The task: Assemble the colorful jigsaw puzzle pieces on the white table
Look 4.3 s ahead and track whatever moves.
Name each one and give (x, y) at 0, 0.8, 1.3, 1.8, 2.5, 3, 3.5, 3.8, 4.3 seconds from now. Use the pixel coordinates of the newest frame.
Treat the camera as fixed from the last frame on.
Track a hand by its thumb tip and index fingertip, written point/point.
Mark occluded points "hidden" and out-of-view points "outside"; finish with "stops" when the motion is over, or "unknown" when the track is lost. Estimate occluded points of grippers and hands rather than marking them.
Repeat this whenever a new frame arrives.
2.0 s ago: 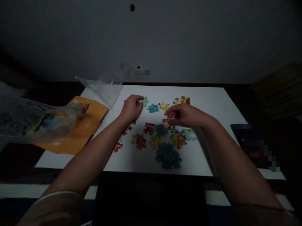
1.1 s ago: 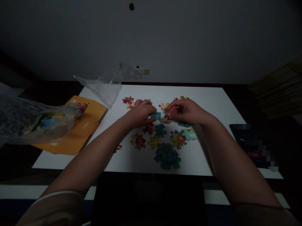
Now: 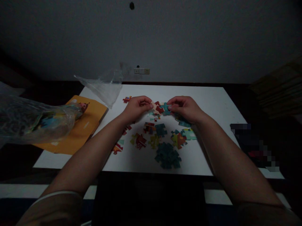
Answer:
red and peach puzzle piece: (158, 109) (143, 115) (143, 115) hidden hidden hidden hidden hidden hidden
red and yellow puzzle piece: hidden hidden (183, 117) (193, 111) (202, 104) stops
yellow-green puzzle piece: hidden hidden (178, 120) (178, 120) (179, 117) (171, 107) (171, 109) (171, 111) (170, 115)
mint and red puzzle piece: (160, 130) (160, 130) (160, 130) (159, 128) (160, 127) (158, 124) hidden hidden hidden
left hand: (154, 108)/(151, 106) (141, 111)/(143, 110) (144, 110)/(146, 109) (159, 133)/(162, 124) (161, 133)/(162, 128) (157, 119)/(157, 118) (157, 126)/(159, 111) (152, 124)/(156, 111) (157, 133)/(159, 111)
right hand: (165, 109)/(166, 105) (172, 101)/(168, 100) (187, 124)/(184, 119) (196, 105)/(197, 106) (178, 123)/(176, 117) (167, 111)/(168, 108) (170, 112)/(170, 108) (170, 114)/(169, 109) (167, 117)/(166, 112)

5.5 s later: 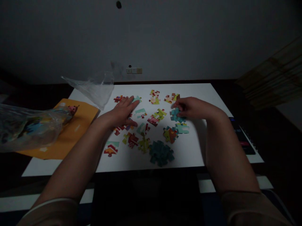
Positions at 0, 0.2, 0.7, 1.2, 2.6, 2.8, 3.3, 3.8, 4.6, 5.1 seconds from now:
orange and green puzzle piece: (170, 134) (170, 134) (170, 134) (170, 134) (170, 134) (170, 134) (170, 134) (170, 134) (166, 139) (165, 135)
lime green puzzle piece: hidden hidden hidden (199, 138) (198, 131) (203, 142) stops
red and orange patterned puzzle piece: hidden hidden hidden hidden (167, 159) (165, 160) (180, 145) (186, 147) stops
teal-backed puzzle piece: (176, 116) (176, 116) (176, 116) (176, 116) (176, 116) (176, 116) (176, 116) (176, 114) (176, 134) (170, 137)
left hand: (134, 124)/(138, 102) (135, 124)/(138, 102) (155, 129)/(158, 121) (162, 155)/(162, 149) (158, 165)/(160, 161) (160, 166)/(162, 161) (158, 153)/(160, 149) (170, 139)/(168, 131) (163, 143)/(170, 137) (162, 138)/(167, 130)
right hand: (177, 116)/(176, 111) (183, 114)/(183, 113) (180, 118)/(179, 116) (172, 158)/(171, 145) (198, 122)/(196, 120) (170, 168)/(164, 156) (185, 139)/(182, 134) (180, 116)/(172, 108) (180, 135)/(172, 128) (181, 125)/(182, 124)

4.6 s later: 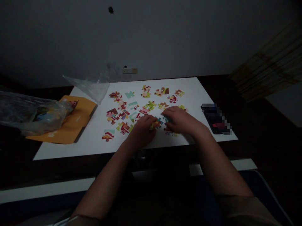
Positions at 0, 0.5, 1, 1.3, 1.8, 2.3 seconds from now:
orange and green puzzle piece: (155, 124) (153, 121) (157, 110) hidden hidden hidden
mint striped puzzle piece: (169, 117) (169, 116) (168, 114) (168, 112) (174, 108) hidden
left hand: (153, 129)/(158, 122) (152, 124)/(155, 117) (155, 112)/(160, 110) (158, 121)/(160, 115) (155, 125)/(155, 122) (153, 121)/(157, 120)
right hand: (167, 122)/(161, 117) (168, 112)/(169, 112) (171, 108)/(171, 109) (172, 108)/(170, 109) (180, 104)/(176, 105) (163, 115)/(165, 111)

